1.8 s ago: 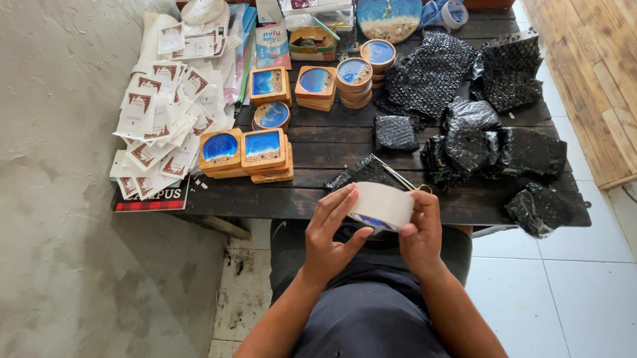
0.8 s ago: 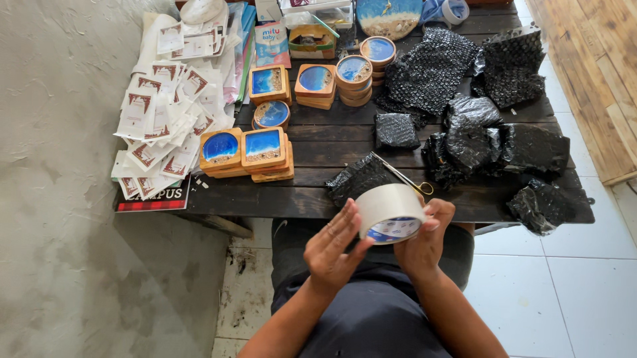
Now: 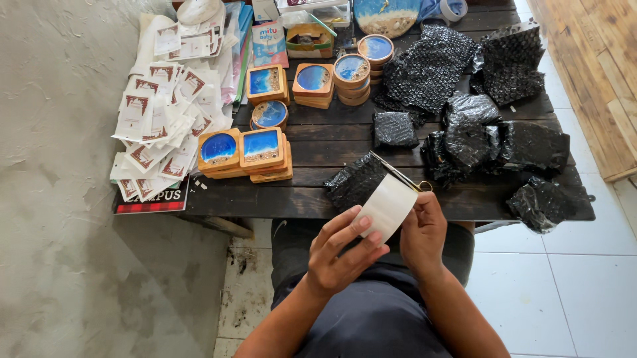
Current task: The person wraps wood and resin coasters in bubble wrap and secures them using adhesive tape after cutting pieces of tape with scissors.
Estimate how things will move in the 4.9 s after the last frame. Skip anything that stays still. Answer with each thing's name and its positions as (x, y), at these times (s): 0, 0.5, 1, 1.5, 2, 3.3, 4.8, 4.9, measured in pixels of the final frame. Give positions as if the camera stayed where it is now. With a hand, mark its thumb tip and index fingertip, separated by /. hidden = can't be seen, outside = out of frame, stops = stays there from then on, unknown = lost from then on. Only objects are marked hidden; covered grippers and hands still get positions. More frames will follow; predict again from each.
roll of clear adhesive tape: (386, 208) (368, 214) (360, 217) (349, 212) (352, 221) (359, 207) stops
left hand: (386, 241)/(379, 233) (364, 213)/(364, 195) (355, 237)/(342, 186) (350, 233)/(325, 188) (373, 257)/(330, 203) (335, 193)/(361, 196) (334, 191)/(375, 210) (334, 192)/(374, 212)
right hand: (408, 206)/(412, 199) (388, 210)/(390, 201) (384, 232)/(378, 192) (380, 223)/(380, 212) (386, 232)/(387, 204) (373, 232)/(386, 215) (372, 217)/(389, 224) (372, 217)/(388, 221)

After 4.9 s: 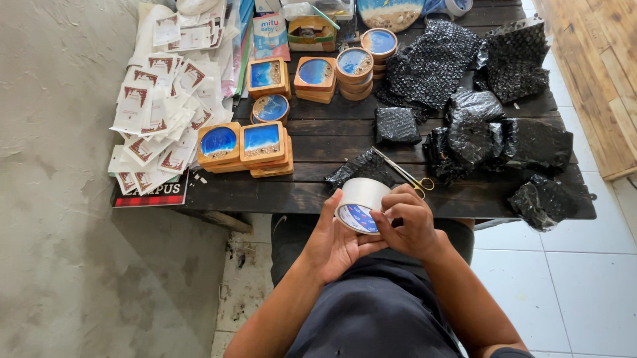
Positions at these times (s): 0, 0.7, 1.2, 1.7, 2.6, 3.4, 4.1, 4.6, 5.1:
roll of clear adhesive tape: (363, 206) (363, 209) (343, 202) (349, 205) (357, 190) (360, 182) stops
gold-handled scissors: (405, 173) (405, 173) (405, 173) (405, 173) (405, 173) (405, 173) (403, 173) (422, 184) (456, 164)
left hand: (337, 187)/(376, 207) (337, 193)/(374, 208) (353, 226)/(316, 172) (343, 222)/(331, 173) (352, 214)/(335, 192) (356, 176)/(350, 175) (362, 160)/(356, 158) (361, 162)/(357, 159) (356, 161)/(357, 163)
right hand: (374, 212)/(390, 217) (375, 216)/(385, 214) (379, 209)/(376, 202) (381, 212)/(382, 216) (365, 218)/(367, 209) (366, 187)/(370, 191) (412, 190)/(415, 177) (436, 208)/(441, 199) (459, 185)/(465, 164)

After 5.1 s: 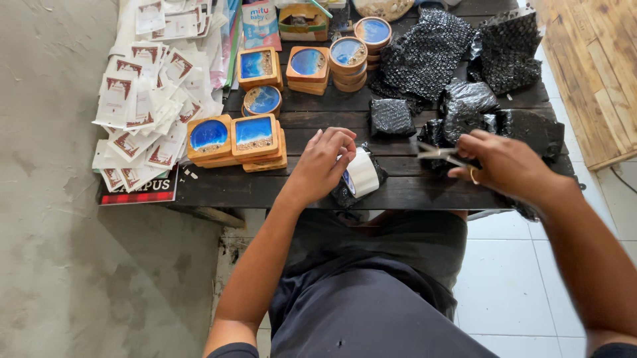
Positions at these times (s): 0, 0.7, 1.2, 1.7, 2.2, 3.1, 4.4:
roll of clear adhesive tape: (359, 173) (361, 173) (362, 174) (362, 174) (365, 180) (364, 178) (288, 179)
gold-handled scissors: (451, 156) (395, 149) (392, 149) (392, 150) (391, 151) (429, 116) (414, 174)
cut piece of clear tape: hidden hidden hidden hidden (361, 147) (339, 124) (273, 158)
left hand: (352, 153)/(352, 156) (354, 157)/(352, 156) (357, 158)/(354, 157) (358, 158)/(353, 156) (351, 149)/(349, 148) (374, 187)/(343, 133) (309, 190)/(276, 171)
right hand: (454, 177)/(460, 156) (425, 160)/(424, 136) (422, 161)/(424, 137) (418, 156)/(432, 144) (421, 167)/(424, 139) (454, 147)/(455, 117) (427, 195)/(439, 184)

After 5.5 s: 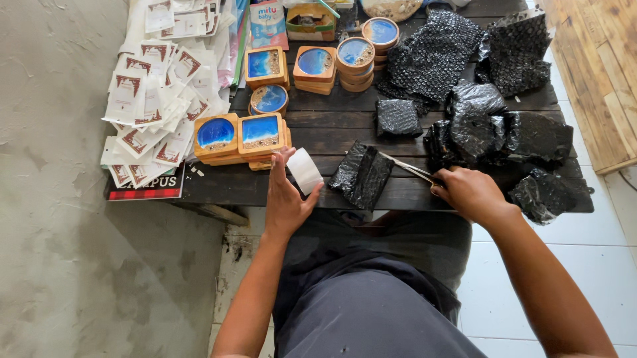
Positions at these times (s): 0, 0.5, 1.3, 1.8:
roll of clear adhesive tape: (304, 171) (304, 175) (317, 134) (319, 126)
cut piece of clear tape: (276, 152) (271, 159) (331, 71) (380, 168)
left hand: (322, 182)/(277, 152) (320, 188)/(276, 159) (335, 143)/(326, 84) (367, 173)/(367, 163)
right hand: (438, 190)/(440, 179) (406, 197)/(402, 184) (381, 215)/(375, 206) (392, 184)/(394, 171)

